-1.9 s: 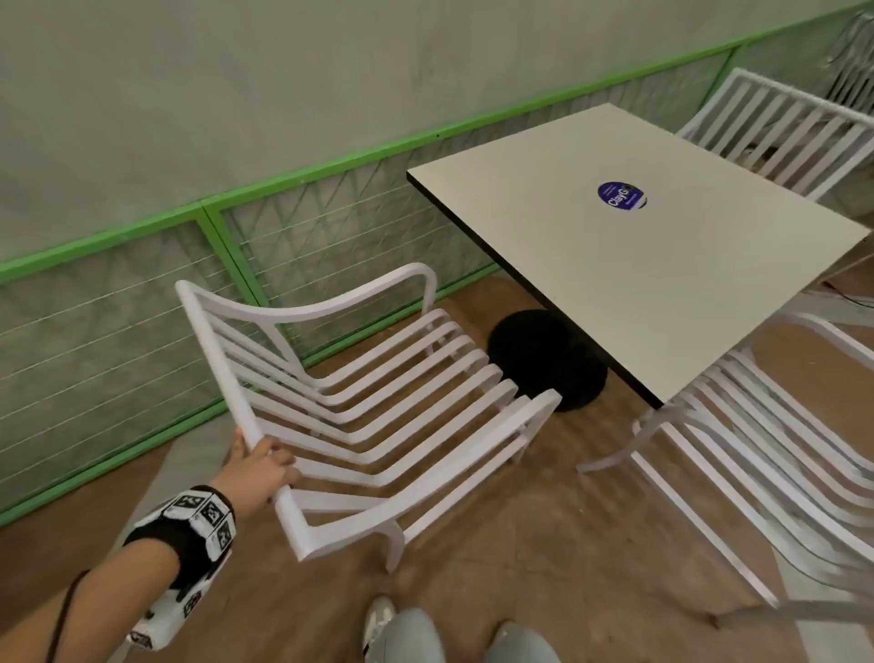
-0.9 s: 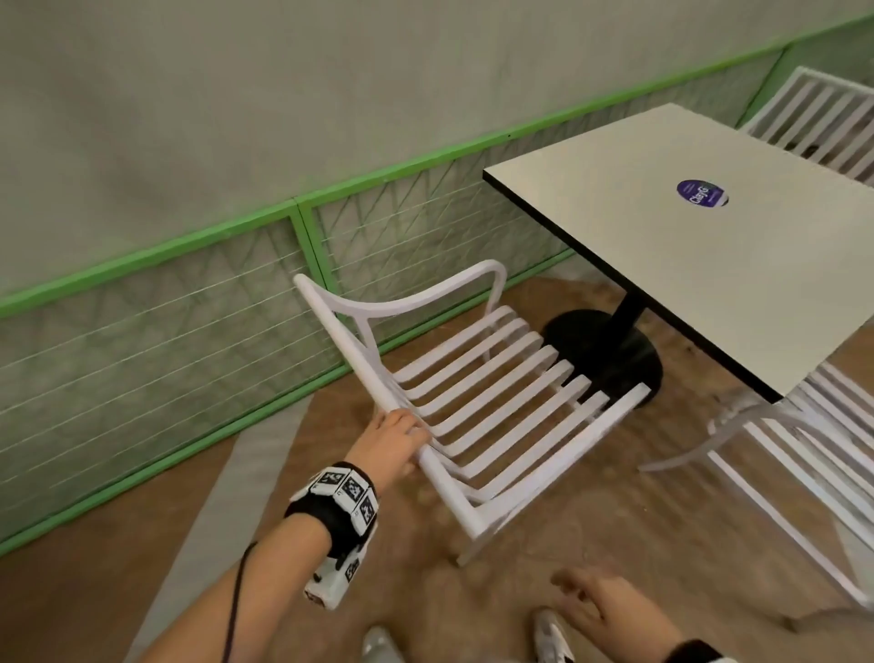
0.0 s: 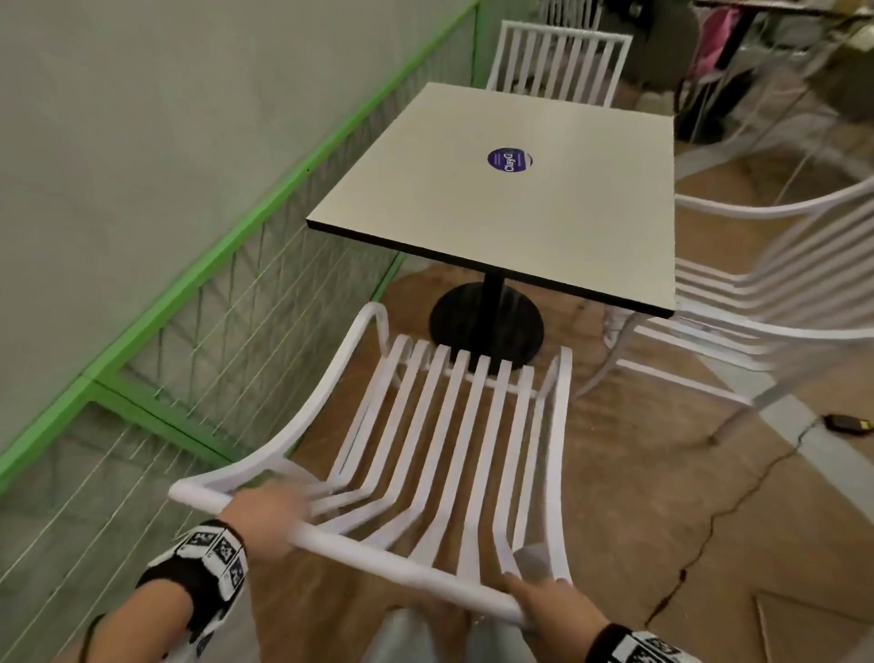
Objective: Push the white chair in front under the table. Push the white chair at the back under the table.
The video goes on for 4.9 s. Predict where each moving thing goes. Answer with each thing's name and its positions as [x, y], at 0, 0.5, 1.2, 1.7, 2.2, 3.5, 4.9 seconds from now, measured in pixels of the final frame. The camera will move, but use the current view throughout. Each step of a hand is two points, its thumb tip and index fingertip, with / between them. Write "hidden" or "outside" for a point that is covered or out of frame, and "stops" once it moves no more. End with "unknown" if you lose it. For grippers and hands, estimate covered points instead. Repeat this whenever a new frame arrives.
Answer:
white slatted armchair: [417, 472] [421, 477] [426, 439] [430, 408] [436, 379] [458, 401] [458, 401]
left hand: [300, 541]/[308, 521] [299, 537]/[308, 521] [311, 468]/[312, 460] [330, 416]/[330, 410] [350, 376]/[351, 372] unknown
right hand: [511, 612]/[491, 578] [519, 615]/[508, 585] [509, 542]/[502, 524] [510, 480]/[505, 467] [515, 436]/[511, 425] unknown

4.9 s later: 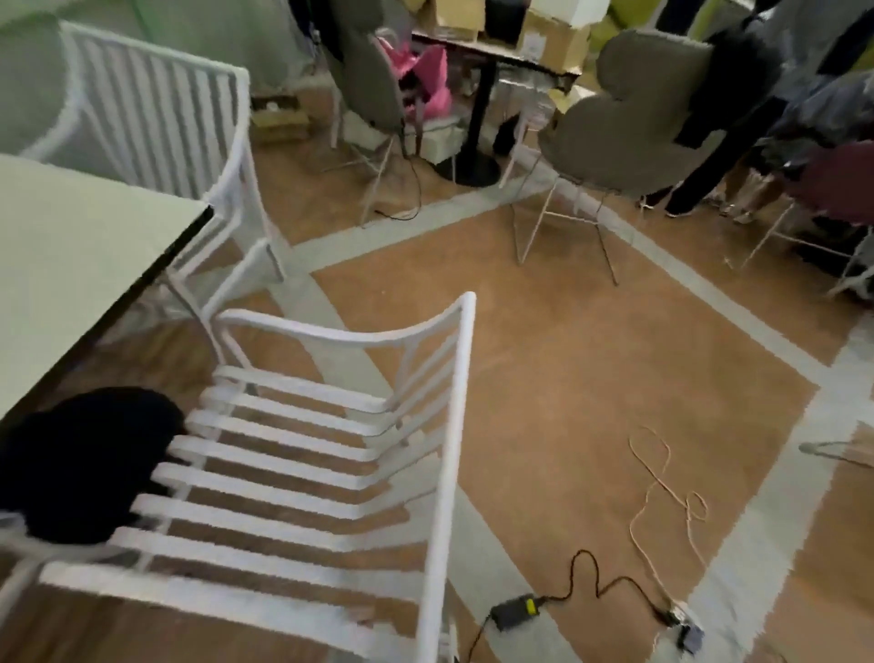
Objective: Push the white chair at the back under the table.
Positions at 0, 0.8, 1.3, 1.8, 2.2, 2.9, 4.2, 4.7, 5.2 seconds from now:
white slatted armchair: [328, 472] [328, 472] [336, 482] [329, 480] [295, 475] [239, 460] [222, 459] stops

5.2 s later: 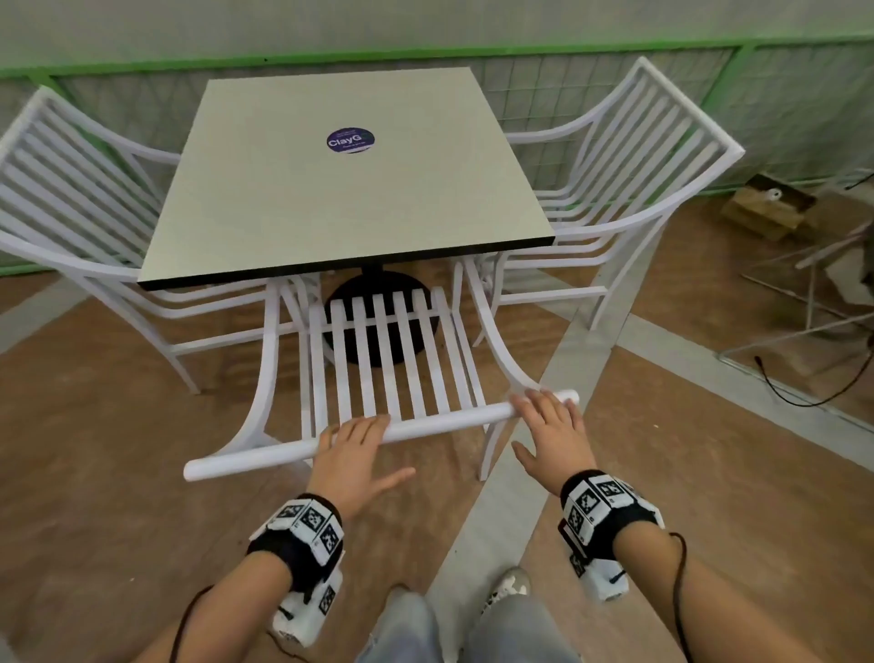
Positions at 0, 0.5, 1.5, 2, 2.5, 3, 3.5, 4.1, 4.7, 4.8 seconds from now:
white slatted armchair: [389, 390] [646, 159] stops
white slatted armchair: [587, 212] [587, 212] [587, 212] [587, 212] [587, 212] [581, 200] [578, 207] [566, 209] [547, 210] [546, 210]

